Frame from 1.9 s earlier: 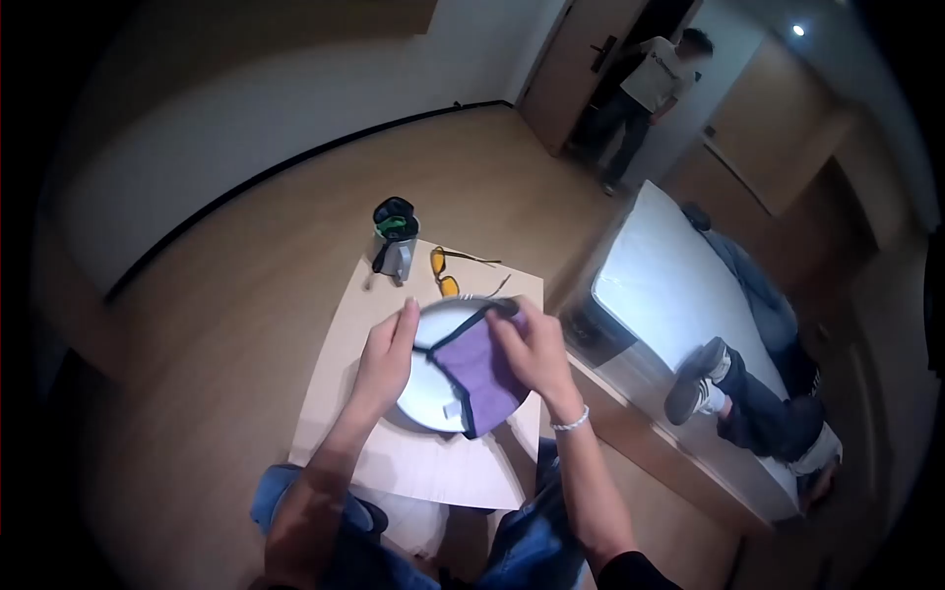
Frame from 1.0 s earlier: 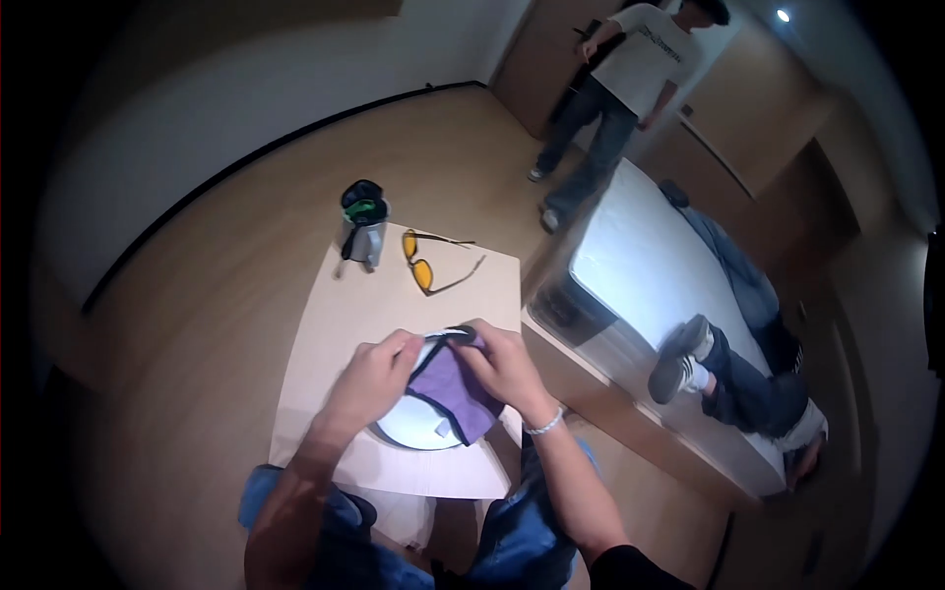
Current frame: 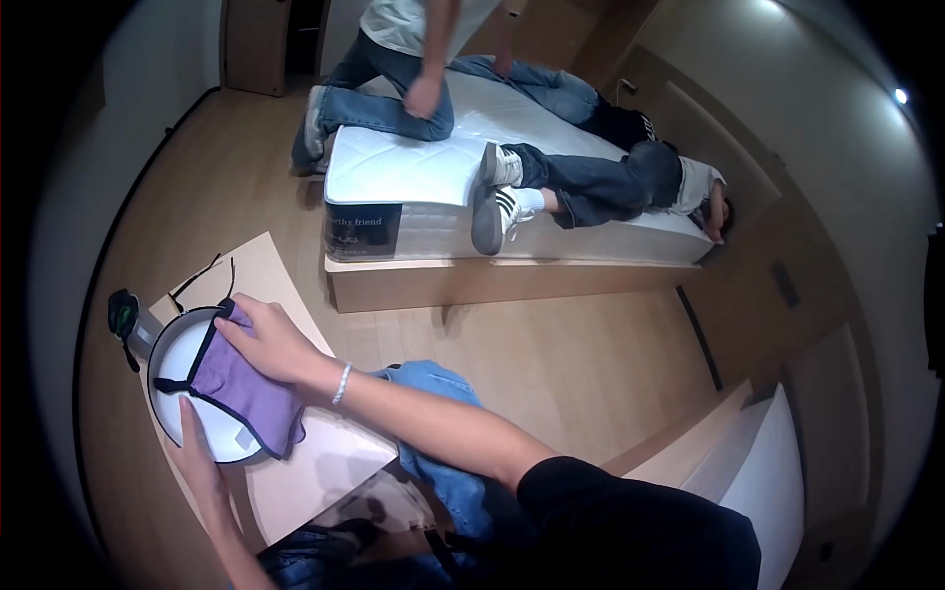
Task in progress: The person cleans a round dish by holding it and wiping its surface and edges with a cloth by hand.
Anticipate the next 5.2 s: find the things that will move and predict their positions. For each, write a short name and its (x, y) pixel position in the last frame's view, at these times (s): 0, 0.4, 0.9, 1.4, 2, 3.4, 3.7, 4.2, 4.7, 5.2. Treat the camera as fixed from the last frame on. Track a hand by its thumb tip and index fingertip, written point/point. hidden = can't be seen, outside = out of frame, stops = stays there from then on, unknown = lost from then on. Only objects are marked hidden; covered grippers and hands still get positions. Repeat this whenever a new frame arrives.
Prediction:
white round dish with dark rim: (217, 385) (218, 382) (228, 384) (226, 412) (193, 392) (194, 392) (207, 432) (203, 411) (196, 386) (199, 398)
purple and gray cloth: (245, 383) (243, 378) (248, 367) (238, 393) (211, 382) (218, 384) (222, 413) (220, 390) (219, 375) (221, 390)
left hand: (180, 399)/(177, 385) (177, 396)/(181, 390) (208, 406)/(190, 393) (204, 412)/(201, 393) (161, 384)/(171, 383) (161, 387)/(165, 383) (185, 401)/(186, 397) (184, 397)/(184, 390) (162, 386)/(166, 379) (166, 391)/(167, 380)
right hand: (222, 322)/(230, 319) (220, 321)/(227, 315) (213, 322)/(222, 312) (210, 366)/(208, 349) (190, 333)/(193, 323) (208, 327)/(201, 316) (206, 373)/(185, 364) (203, 348)/(189, 337) (197, 315)/(199, 315) (202, 331)/(200, 323)

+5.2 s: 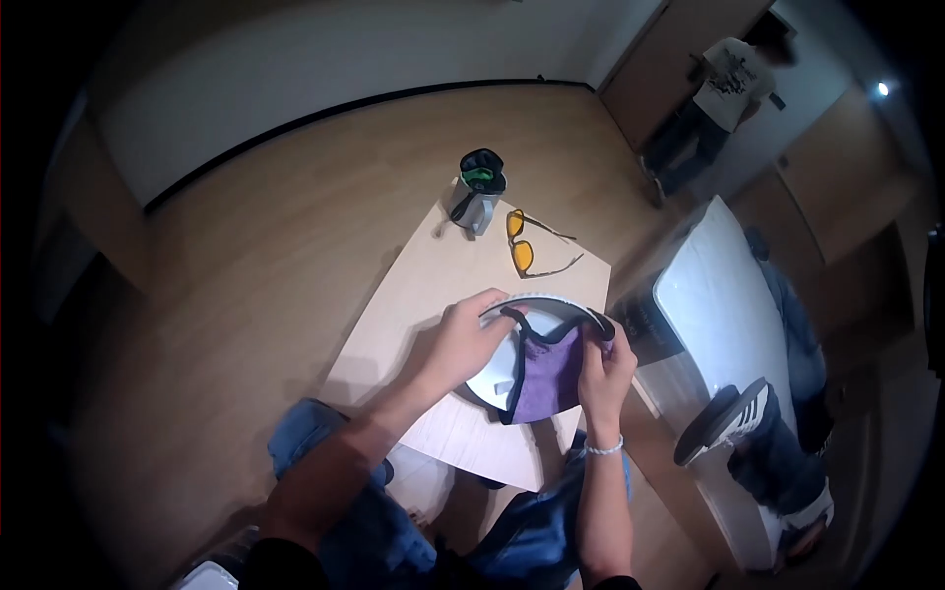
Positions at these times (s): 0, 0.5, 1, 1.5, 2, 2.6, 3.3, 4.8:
white round dish with dark rim: (529, 354) (529, 354) (536, 352) (529, 356) (508, 365) (519, 360) (522, 368) (501, 386)
purple and gray cloth: (548, 370) (547, 368) (553, 367) (544, 371) (531, 380) (543, 377) (541, 381) (533, 396)
left hand: (512, 318)/(519, 311) (499, 318)/(507, 304) (514, 309)/(520, 290) (508, 304)/(510, 284) (504, 323)/(511, 302) (508, 316)/(511, 306) (508, 326)/(512, 319) (513, 351)/(523, 334)
right hand: (587, 330)/(588, 321) (584, 328)/(587, 320) (597, 327)/(594, 326) (581, 332)/(584, 321) (566, 343)/(565, 324) (576, 338)/(578, 322) (570, 337)/(573, 331) (554, 356)/(550, 340)

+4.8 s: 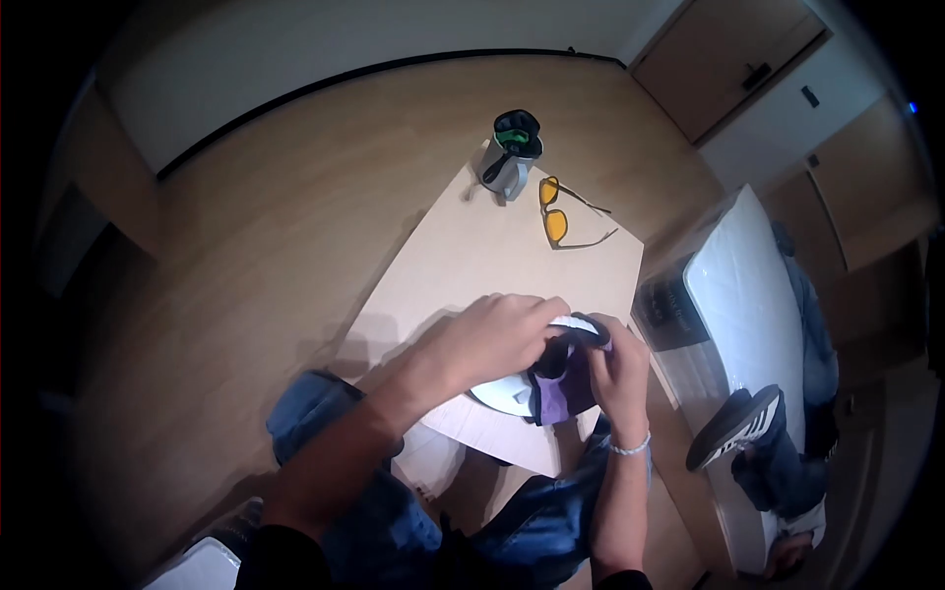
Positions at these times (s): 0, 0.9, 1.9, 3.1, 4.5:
white round dish with dark rim: (532, 367) (556, 348) (557, 345) (585, 359) (564, 331)
purple and gray cloth: (565, 381) (577, 370) (573, 363) (595, 354) (561, 338)
left hand: (548, 329)/(560, 311) (541, 311)/(535, 304) (552, 301)/(554, 294) (543, 287)/(601, 317) (516, 278)/(562, 286)
right hand: (592, 338)/(589, 320) (610, 326)/(607, 323) (612, 323)/(610, 313) (617, 293)/(618, 296) (552, 344)/(564, 331)

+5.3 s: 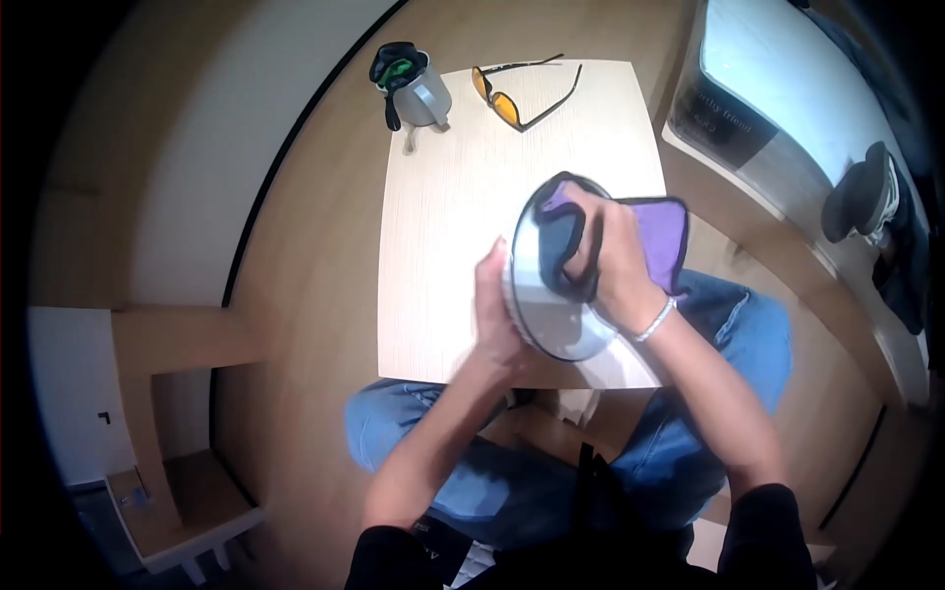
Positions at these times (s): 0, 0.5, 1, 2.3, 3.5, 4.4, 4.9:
white round dish with dark rim: (569, 267) (568, 268) (530, 244) (524, 237) (502, 240) (544, 268) (520, 233)
purple and gray cloth: (617, 239) (587, 258) (591, 264) (694, 161) (590, 200) (573, 182) (540, 205)
left hand: (480, 243)/(539, 230) (488, 241)/(539, 240) (442, 211)/(517, 195) (410, 223)/(486, 182) (391, 242)/(458, 197) (459, 235)/(524, 219) (457, 246)/(488, 199)
right hand: (549, 234)/(558, 217) (539, 310)/(529, 287) (549, 293)/(539, 282) (689, 149)/(670, 97) (579, 190)/(564, 163) (567, 214)/(565, 181) (551, 233)/(542, 202)

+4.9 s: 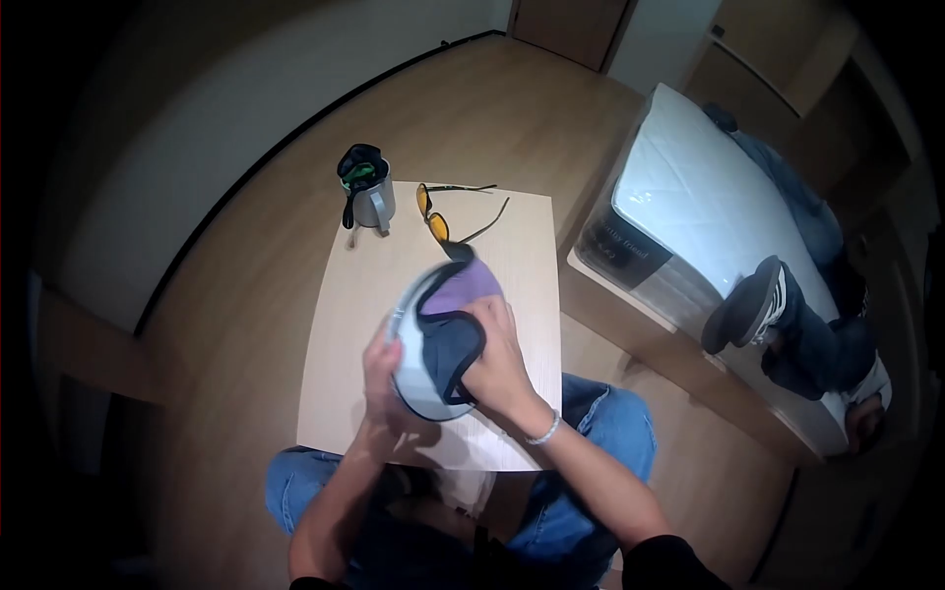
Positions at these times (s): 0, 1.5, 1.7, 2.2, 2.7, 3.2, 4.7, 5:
white round dish with dark rim: (440, 341) (424, 347) (442, 360) (424, 352) (433, 361) (461, 373) (453, 364) (437, 349)
purple and gray cloth: (458, 320) (444, 361) (466, 341) (449, 334) (446, 387) (460, 340) (459, 364) (534, 326)
left hand: (393, 344)/(419, 310) (361, 330)/(407, 315) (391, 349)/(416, 318) (369, 328)/(407, 316) (382, 334)/(410, 318) (410, 349)/(441, 338) (402, 336)/(443, 327) (370, 327)/(416, 313)
right hand: (463, 343)/(460, 318) (422, 412)/(402, 381) (449, 339)/(448, 327) (432, 366)/(427, 346) (426, 407)/(422, 395) (439, 383)/(430, 345) (453, 350)/(456, 292) (513, 316)/(528, 261)

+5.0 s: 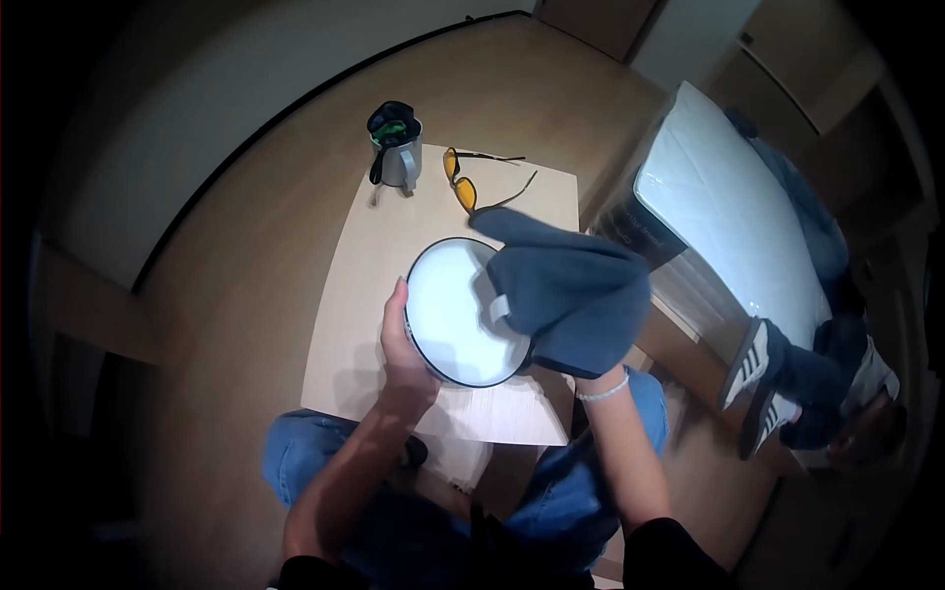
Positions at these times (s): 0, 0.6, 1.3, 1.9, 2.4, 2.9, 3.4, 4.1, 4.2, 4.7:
white round dish with dark rim: (467, 311) (474, 318) (491, 326) (502, 335) (503, 359) (478, 357) (446, 335) (458, 350) (464, 361) (482, 358)
purple and gray cloth: (570, 295) (470, 309) (512, 342) (651, 289) (510, 359) (499, 345) (485, 332) (523, 339) (534, 337) (533, 332)
left hand: (399, 282)/(445, 273) (405, 292)/(443, 275) (433, 287)/(473, 279) (439, 291)/(478, 284) (447, 325)/(508, 306) (413, 339)/(453, 312) (363, 311)/(401, 288) (354, 335)/(414, 313) (364, 325)/(424, 310) (435, 314)/(437, 303)
right hand: (551, 282)/(568, 230) (445, 360)/(450, 302) (491, 300)/(495, 280) (681, 251)/(650, 256) (513, 326)/(531, 306) (455, 378)/(484, 321) (472, 384)/(482, 332) (536, 327)/(544, 304) (534, 330)/(542, 302) (541, 336)/(544, 306)

